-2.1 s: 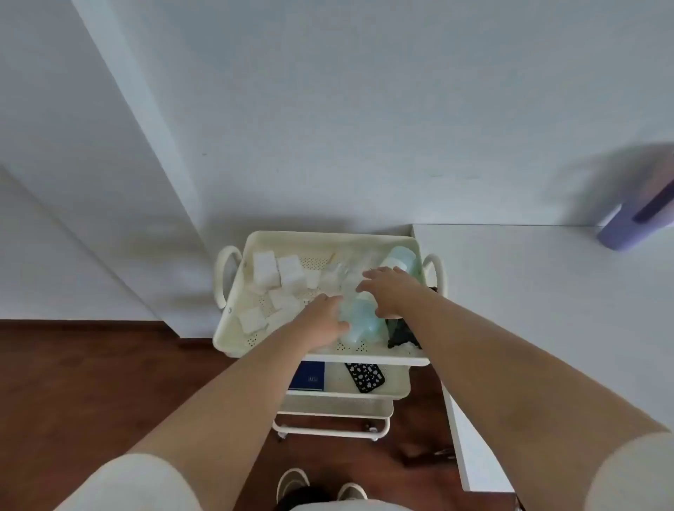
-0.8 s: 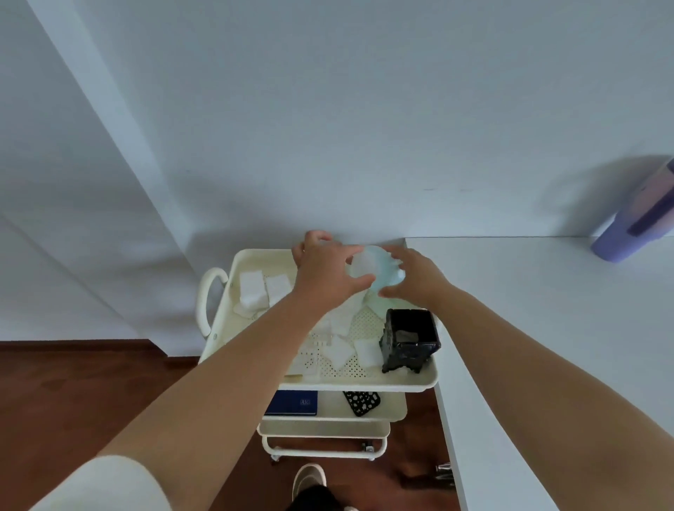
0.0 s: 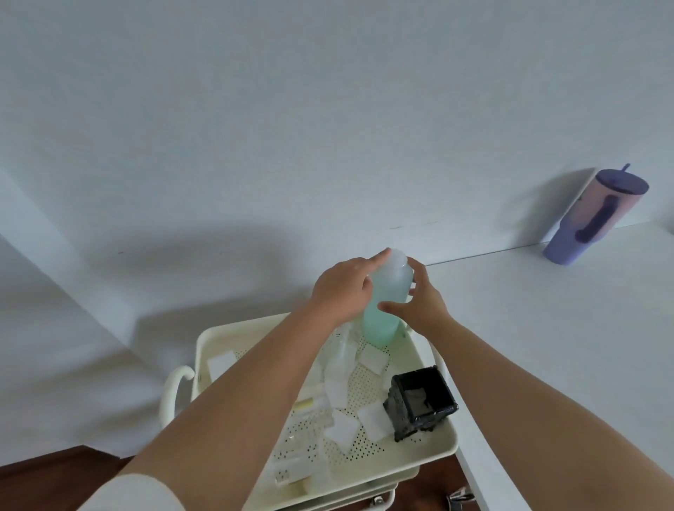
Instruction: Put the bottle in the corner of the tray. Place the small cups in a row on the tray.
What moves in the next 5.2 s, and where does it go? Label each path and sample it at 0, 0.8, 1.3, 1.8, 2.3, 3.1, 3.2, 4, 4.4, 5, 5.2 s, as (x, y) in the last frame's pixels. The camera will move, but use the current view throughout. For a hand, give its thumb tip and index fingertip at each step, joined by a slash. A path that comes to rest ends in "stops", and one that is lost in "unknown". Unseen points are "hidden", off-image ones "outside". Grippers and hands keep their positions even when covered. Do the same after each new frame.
tall bottle of turquoise liquid: (386, 300) (388, 284) stops
small clear cup with gold band: (342, 350) (342, 350) (334, 368) (342, 324) (342, 322) (344, 314) stops
small clear cup with white top: (310, 349) (310, 349) (303, 343) (307, 326) (325, 317) (323, 324) stops
small clear cup with white top: (307, 406) (307, 406) (307, 406) (307, 406) (307, 406) (307, 406) (290, 419) (301, 340) (295, 324) (292, 327) (289, 330)
small clear cup with white top: (299, 464) (299, 464) (299, 464) (299, 464) (299, 464) (299, 464) (287, 466) (259, 375) (262, 323) (267, 328) (264, 331)
left hand: (363, 273)/(385, 245) (318, 368)/(307, 338) (307, 364)/(287, 345) (315, 335)/(304, 309) (331, 323)/(321, 296) (274, 482)/(270, 449) (276, 496)/(271, 449) (273, 386)/(261, 353) (268, 333)/(262, 305) (278, 341)/(264, 305) (253, 364)/(242, 320)
right hand: (379, 305)/(404, 258) (364, 349)/(339, 344) (338, 363)/(320, 362) (356, 326)/(340, 310) (360, 324)/(341, 300) (300, 418)/(282, 396) (295, 433)/(277, 404) (304, 360)/(288, 324) (296, 333)/(286, 308) (298, 334)/(283, 312) (283, 340)/(267, 313)

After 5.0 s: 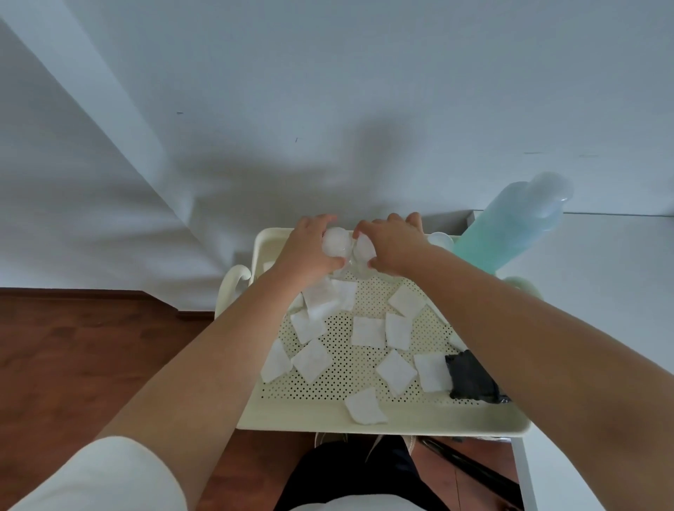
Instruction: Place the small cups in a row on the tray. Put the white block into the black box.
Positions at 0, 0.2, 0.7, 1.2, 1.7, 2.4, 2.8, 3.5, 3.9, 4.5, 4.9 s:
thick white block of pads: (284, 291) (284, 291) (279, 284) (273, 258) (273, 250) (275, 251) (271, 255) stops
thick white block of pads: (320, 298) (320, 298) (310, 288) (301, 257) (297, 258) (302, 247) (303, 254) stops
white square pad: (344, 295) (344, 295) (344, 295) (344, 295) (344, 295) (344, 295) (344, 295) (341, 308) (344, 314) (547, 348) (525, 380)
white square pad: hidden hidden (270, 304) (270, 304) (270, 304) (270, 304) (280, 312) (294, 324) (290, 325) (393, 337) (456, 345)
left hand: (345, 262)/(336, 217) (314, 281)/(308, 229) (277, 295)/(273, 263) (269, 259)/(281, 240) (265, 244)/(276, 235) (268, 271)/(274, 234) (288, 307)/(300, 288) (289, 326)/(288, 300) (288, 323)/(286, 317) (386, 330)/(387, 328) (441, 339)/(453, 332)
right hand: (369, 260)/(357, 231) (353, 265)/(341, 229) (315, 312)/(319, 281) (317, 268)/(322, 257) (301, 265)/(299, 256) (304, 292)/(298, 249) (347, 306)/(342, 292) (343, 314)/(347, 297) (357, 311)/(353, 309) (564, 342)/(573, 336) (532, 365)/(531, 368)

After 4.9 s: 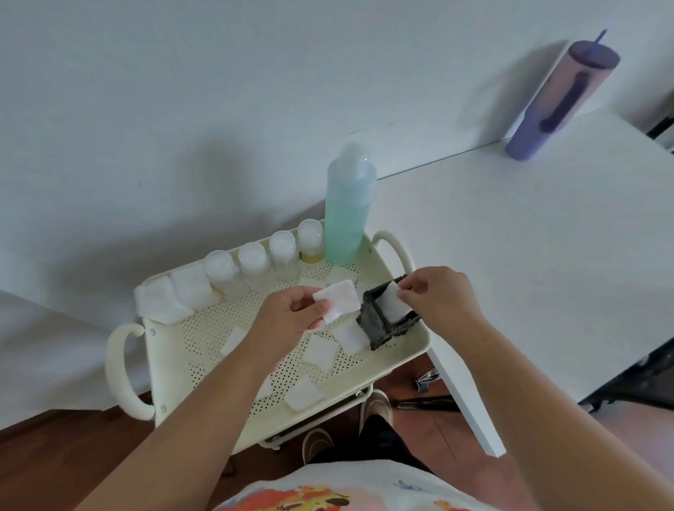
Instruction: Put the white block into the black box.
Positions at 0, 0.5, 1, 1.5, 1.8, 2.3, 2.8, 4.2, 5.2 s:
white square pad: (337, 300) (323, 308) (344, 296) (395, 297) (388, 310) (387, 305) (387, 305) (387, 305) hidden
white square pad: (341, 275) (341, 275) (341, 275) (341, 275) (341, 275) (341, 275) (339, 280) (387, 270) (384, 312)
white square pad: hidden hidden hidden hidden (311, 311) (311, 311) (312, 316) (315, 305) (347, 311)
left hand: (327, 302)/(332, 292) (314, 311)/(316, 301) (333, 303)/(333, 289) (354, 299)/(348, 288) (333, 330)/(332, 322) (313, 330)/(312, 322) (314, 318)/(305, 302) (311, 307)/(305, 305) (330, 310)/(333, 304)
right hand: (400, 290)/(397, 292) (399, 301)/(387, 299) (411, 264)/(405, 271) (408, 283)/(402, 283) (403, 296)/(387, 299) (391, 279)/(391, 279) (343, 268)/(327, 273) (383, 269)/(394, 259) (398, 298)/(381, 297)

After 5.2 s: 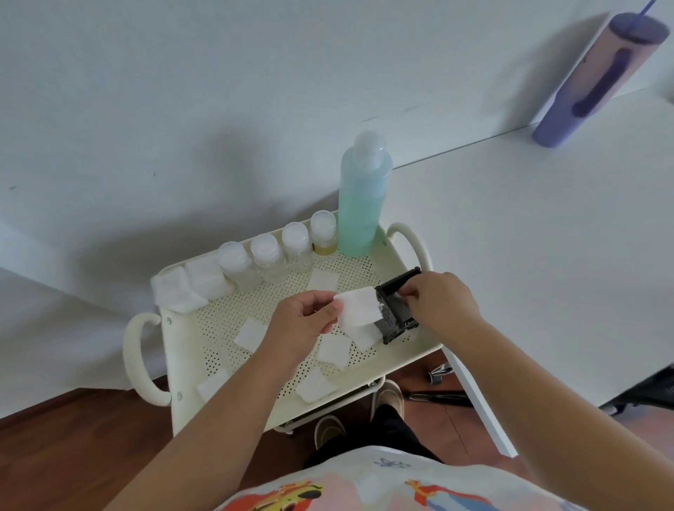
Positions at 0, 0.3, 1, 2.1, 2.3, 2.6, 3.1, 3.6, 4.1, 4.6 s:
white square pad: (358, 307) (375, 305) (405, 299) (403, 303) (403, 303) (403, 303) (403, 303) (403, 303) hidden hidden
white square pad: (369, 286) (369, 286) (369, 286) (369, 286) (369, 283) (370, 278) (372, 270) (423, 282) (401, 302) (406, 303)
white square pad: (364, 335) (364, 335) (364, 335) (362, 332) (353, 329) (354, 327) (349, 331) (343, 322) (338, 321) (360, 309)
left hand: (341, 304)/(344, 298) (355, 304)/(355, 300) (347, 317)/(346, 311) (355, 326)/(349, 316) (343, 326)/(343, 321) (352, 323)/(348, 320) (336, 329)/(336, 328) (337, 319)/(330, 328) (328, 318)/(320, 332) (348, 306)/(359, 316)
right hand: (412, 293)/(394, 291) (416, 279)/(415, 278) (416, 286)/(406, 286) (375, 284)/(371, 279) (378, 289)/(376, 283) (377, 289)/(377, 285) (375, 268)/(377, 264) (429, 277)/(434, 266) (401, 294)/(402, 289) (424, 284)/(412, 280)

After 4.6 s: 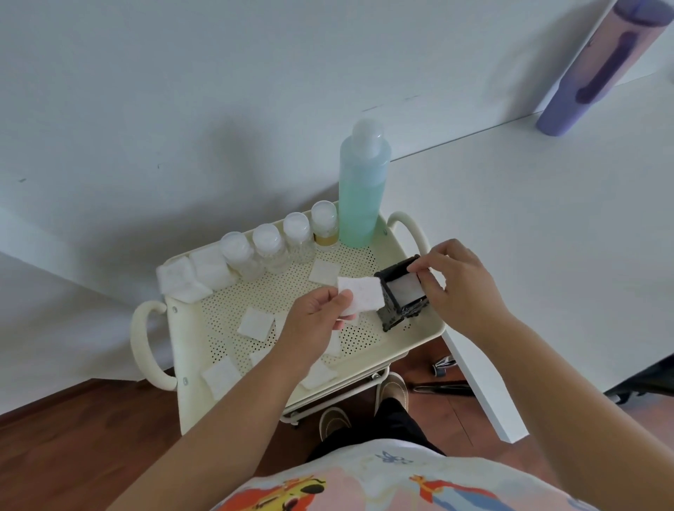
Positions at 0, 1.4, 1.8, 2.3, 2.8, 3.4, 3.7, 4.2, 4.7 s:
white square pad: (360, 295) (408, 286) (408, 286) (408, 286) (408, 286) hidden hidden hidden hidden
white square pad: hidden (339, 305) (334, 314) (333, 320) (398, 261) (403, 285) (402, 286) hidden hidden
white square pad: (288, 317) (288, 317) (292, 327) (291, 329) (276, 307) (327, 293) (358, 289) (407, 279) (405, 285)
left hand: (348, 292)/(358, 301) (294, 320)/(300, 310) (289, 326)/(292, 316) (285, 327)/(288, 321) (289, 313)/(278, 305) (325, 301)/(329, 287) (350, 296)/(358, 283) (366, 289)/(371, 277) (352, 295)/(354, 283)
right hand: (423, 270)/(411, 266) (331, 302)/(323, 295) (357, 319)/(330, 299) (341, 316)/(332, 316) (402, 253)/(411, 260) (407, 276)/(410, 282) (403, 268)/(411, 272) (417, 268)/(421, 272) (407, 269)/(425, 272)

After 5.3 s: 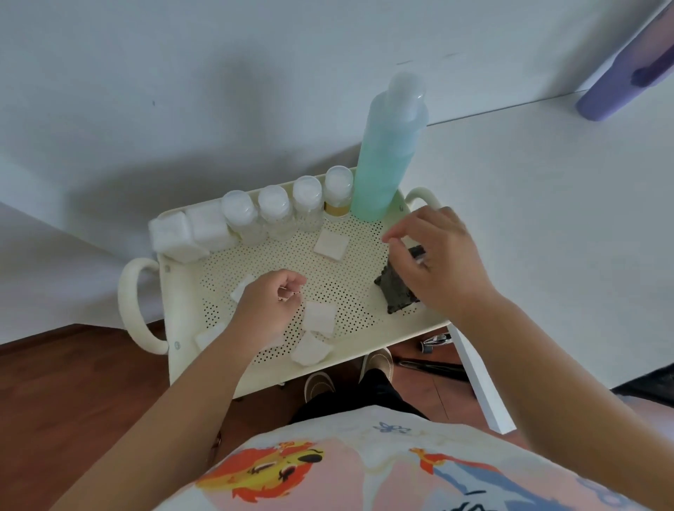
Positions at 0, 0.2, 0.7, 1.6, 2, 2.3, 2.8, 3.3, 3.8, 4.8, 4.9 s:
white square pad: (319, 318) (319, 318) (312, 322) (416, 258) (423, 269) (420, 274) (431, 282) hidden hidden hidden hidden
white square pad: (243, 289) (243, 289) (245, 299) (291, 282) (340, 262) (372, 268) (428, 261) (420, 272) (432, 282) (422, 270) (422, 270)
left hand: (300, 296)/(308, 284) (266, 304)/(271, 290) (255, 298)/(241, 290) (288, 280)/(280, 273) (331, 263)/(330, 254) (348, 258)/(359, 260) (412, 251)/(410, 243) (418, 272)/(412, 263) (441, 290)/(428, 277) (262, 341)/(258, 331) (257, 340)/(259, 336)
right hand: (394, 237)/(386, 239) (328, 281)/(317, 276) (316, 322)/(320, 316) (431, 262)/(426, 241) (431, 257)/(430, 247) (425, 261)/(428, 257) (437, 243)/(435, 250) (429, 265)/(435, 268) (460, 265)/(435, 274) (304, 357)/(292, 344) (303, 353)/(297, 343)

